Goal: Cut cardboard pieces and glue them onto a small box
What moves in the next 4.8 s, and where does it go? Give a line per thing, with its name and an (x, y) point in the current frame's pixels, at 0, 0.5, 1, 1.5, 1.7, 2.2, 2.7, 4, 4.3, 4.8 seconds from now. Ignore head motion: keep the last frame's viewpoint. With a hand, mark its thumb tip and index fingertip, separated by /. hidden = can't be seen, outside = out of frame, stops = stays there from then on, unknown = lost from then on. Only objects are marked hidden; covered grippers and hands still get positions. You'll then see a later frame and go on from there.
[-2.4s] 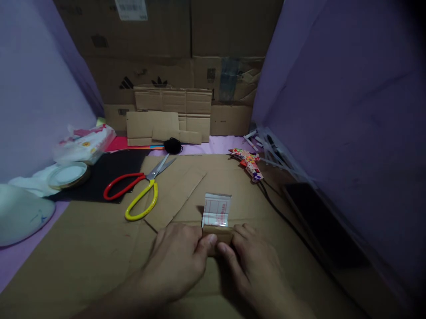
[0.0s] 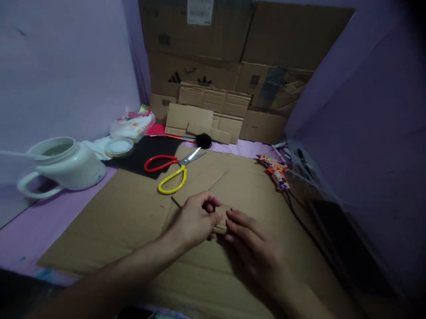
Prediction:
cardboard strip with red-printed label: (222, 219) (239, 207) (239, 204) (259, 177) stops
cardboard strip with plain white side: (202, 184) (202, 184) (202, 184) (204, 181) (198, 175) (233, 216) (236, 224) (231, 227) (230, 218) (231, 217)
left hand: (223, 214)/(220, 206) (235, 212)/(224, 199) (234, 211)/(223, 212) (194, 202)/(195, 198) (191, 185)/(193, 182) (206, 217)/(217, 200) (211, 242)/(238, 228) (219, 233)/(228, 233) (222, 229)/(224, 236) (229, 231)/(217, 243)
right hand: (232, 236)/(225, 226) (240, 210)/(230, 206) (243, 203)/(240, 212) (260, 189)/(263, 181) (264, 191)/(273, 181) (247, 251)/(231, 235) (247, 258)/(236, 242) (252, 261)/(238, 235) (244, 238)/(237, 237) (245, 232)/(244, 244)

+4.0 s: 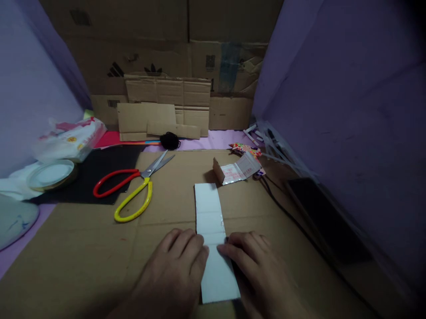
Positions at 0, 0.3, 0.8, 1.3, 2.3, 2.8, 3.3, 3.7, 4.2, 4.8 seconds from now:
cardboard strip with plain white side: (213, 237) (211, 225) (211, 225) (208, 213) (207, 220) (216, 232) (204, 224) (206, 230) (207, 238) (206, 233)
left hand: (196, 256)/(209, 250) (201, 248)/(205, 255) (207, 251)/(197, 267) (208, 243)/(214, 240) (210, 262)/(219, 252) (204, 290)/(219, 297) (212, 219)/(209, 207) (207, 230)/(213, 207) unknown
right hand: (239, 275)/(219, 249) (227, 250)/(219, 251) (226, 246)/(228, 257) (215, 224)/(228, 249) (215, 233)/(228, 237) (217, 240)/(226, 225) (209, 231)/(203, 204) (211, 228)/(203, 210) (210, 229)/(213, 217) (213, 241)/(200, 209)

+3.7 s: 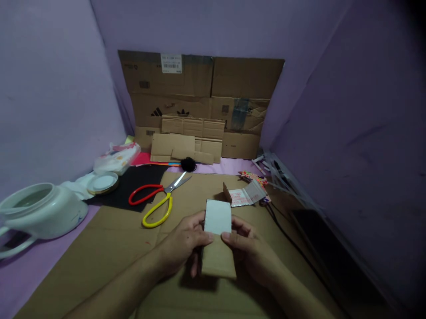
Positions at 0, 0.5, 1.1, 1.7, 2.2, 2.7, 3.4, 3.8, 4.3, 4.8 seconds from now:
cardboard strip with plain white side: (218, 237) (218, 245) (217, 240) (219, 235) (222, 248) (227, 228) (213, 224) (207, 227) (208, 229) (203, 226)
right hand: (223, 236)/(216, 223) (222, 238)/(224, 230) (224, 245)/(213, 222) (216, 238)/(214, 239) (226, 228)/(228, 253) (229, 209)/(221, 230) (217, 237)/(224, 215) (227, 252)/(225, 258) (229, 252)/(214, 248) (228, 205)/(231, 200)

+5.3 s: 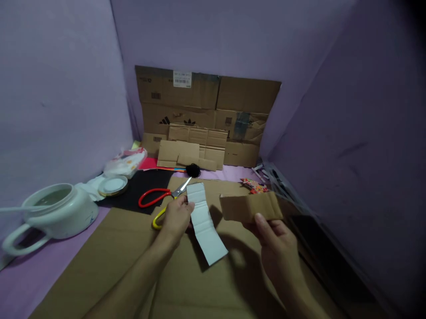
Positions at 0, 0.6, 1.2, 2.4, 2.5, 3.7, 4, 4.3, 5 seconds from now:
cardboard strip with red-printed label: (252, 207) (231, 219) (237, 244) (236, 249) (236, 248) (238, 248) stops
cardboard strip with plain white side: (204, 226) (230, 267) (230, 267) (230, 267) (230, 267) (232, 229) (232, 228) (230, 229) (233, 226)
left hand: (195, 205)/(198, 200) (214, 230)/(212, 198) (217, 257)/(228, 223) (207, 271)/(231, 224) (207, 272)/(231, 224) (240, 270)/(232, 226) (237, 259)/(232, 226) (238, 259)/(233, 227) (239, 266)/(231, 225)
right hand: (254, 217)/(254, 221) (244, 220)/(249, 222) (251, 266)/(246, 228) (248, 278)/(246, 238) (246, 290)/(247, 238) (245, 273)/(242, 272) (247, 271)/(246, 279) (249, 275)/(246, 285) (246, 269)/(245, 268)

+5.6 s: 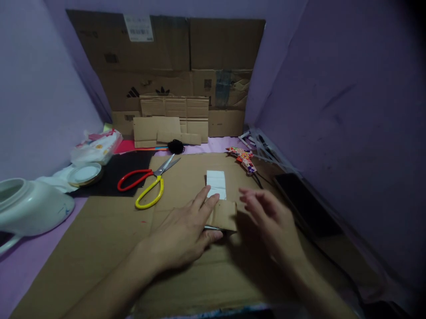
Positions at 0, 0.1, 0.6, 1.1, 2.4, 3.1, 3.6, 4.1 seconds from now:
cardboard strip with red-printed label: (221, 215) (223, 214) (223, 213) (222, 214) (207, 201) (212, 213) (208, 197) (201, 189)
cardboard strip with plain white side: (216, 192) (217, 191) (219, 192) (222, 195) (201, 183) (208, 192) (208, 212) (200, 209)
left hand: (218, 231)/(219, 196) (217, 231)/(218, 196) (220, 228)/(216, 194) (216, 230)/(210, 188) (191, 177)/(202, 173) (205, 218)/(195, 183) (197, 199)/(195, 182) (190, 174)/(201, 173)
right hand: (240, 197)/(238, 198) (231, 178)/(233, 177) (223, 182)/(218, 188) (215, 240)/(223, 189) (204, 184)/(209, 181) (225, 229)/(217, 188) (204, 213)/(210, 181) (195, 196)/(200, 179)

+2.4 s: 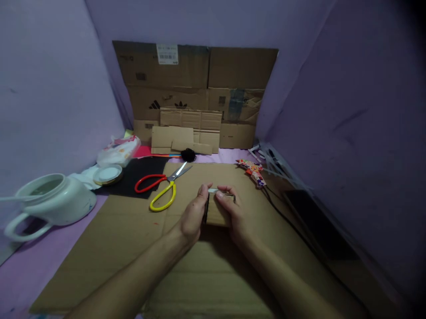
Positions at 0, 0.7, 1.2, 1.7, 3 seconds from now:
cardboard strip with red-printed label: (218, 209) (225, 220) (221, 205) (213, 197) (219, 198)
cardboard strip with plain white side: (214, 191) (222, 200) (220, 219) (212, 216) (218, 207)
left hand: (204, 185)/(214, 182) (219, 225)/(209, 192) (213, 206)/(209, 190) (204, 182)/(214, 182) (218, 208)/(212, 195)
right hand: (218, 193)/(221, 190) (238, 236)/(231, 198) (217, 220)/(222, 190) (209, 204)/(212, 187) (223, 207)/(218, 191)

